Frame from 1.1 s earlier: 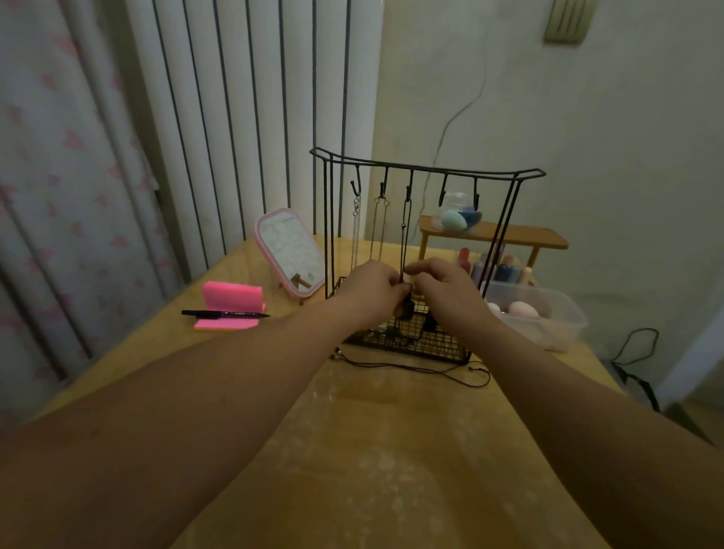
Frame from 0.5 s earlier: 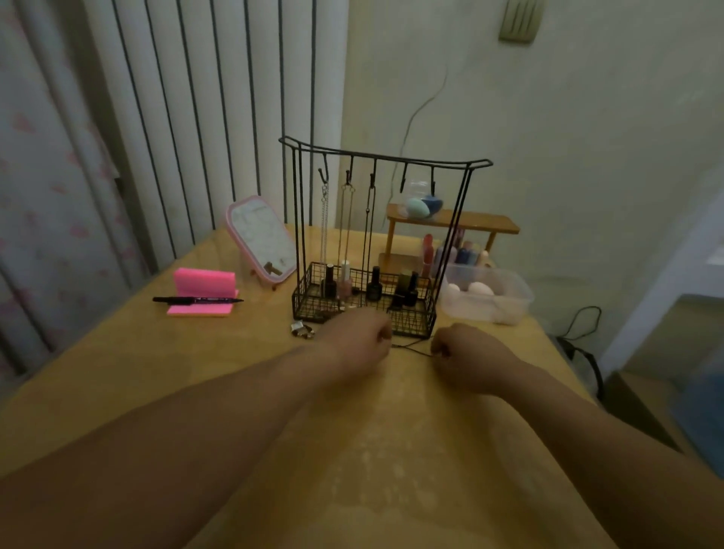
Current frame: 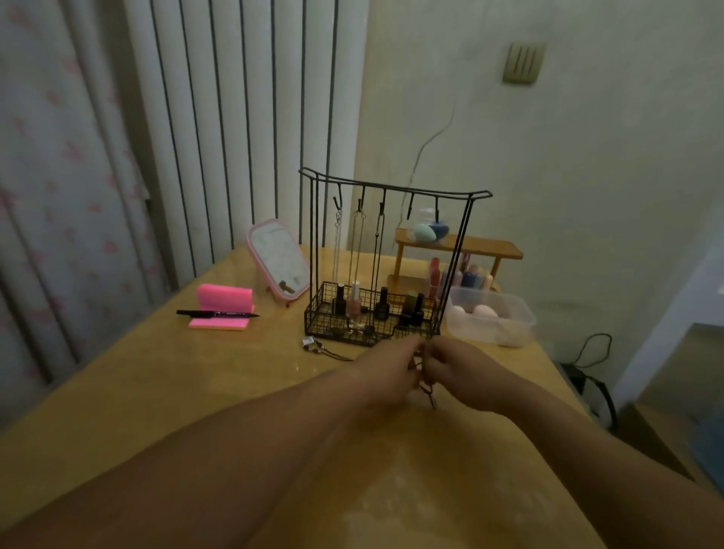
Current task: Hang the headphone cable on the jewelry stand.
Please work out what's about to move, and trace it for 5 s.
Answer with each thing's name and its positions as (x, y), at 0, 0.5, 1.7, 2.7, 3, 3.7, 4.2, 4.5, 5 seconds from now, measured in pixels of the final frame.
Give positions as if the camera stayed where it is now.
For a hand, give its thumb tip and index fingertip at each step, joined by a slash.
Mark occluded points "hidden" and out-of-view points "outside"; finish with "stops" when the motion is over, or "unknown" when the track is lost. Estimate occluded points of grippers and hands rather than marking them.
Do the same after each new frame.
black headphone cable: (421, 374) (390, 303) (406, 269) (406, 269) (392, 297) (386, 276) (393, 276) stops
left hand: (422, 371)/(432, 354) (366, 254)/(373, 261) (406, 197)/(394, 200) (411, 273)/(415, 286) (393, 299)/(402, 308) (386, 283)/(391, 292) (385, 299)/(388, 311) (388, 300)/(391, 311) (392, 304)/(396, 313)
right hand: (421, 358)/(418, 366) (420, 269)/(410, 284) (424, 205)/(431, 216) (382, 319)/(376, 334) (404, 362)/(396, 372) (410, 316)/(405, 317) (400, 314)/(392, 313) (409, 316)/(405, 306) (404, 313)/(401, 314)

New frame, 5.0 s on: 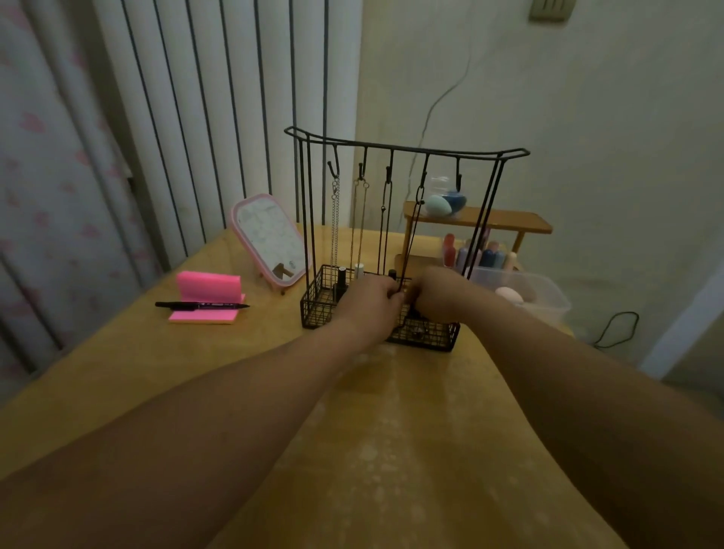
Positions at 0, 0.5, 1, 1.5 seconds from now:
left hand: (402, 292)/(407, 303) (411, 279)/(415, 294) (405, 299)/(414, 296) (377, 322)/(383, 308)
right hand: (416, 301)/(413, 302) (417, 266)/(412, 259) (408, 279)/(407, 292) (394, 299)/(399, 293)

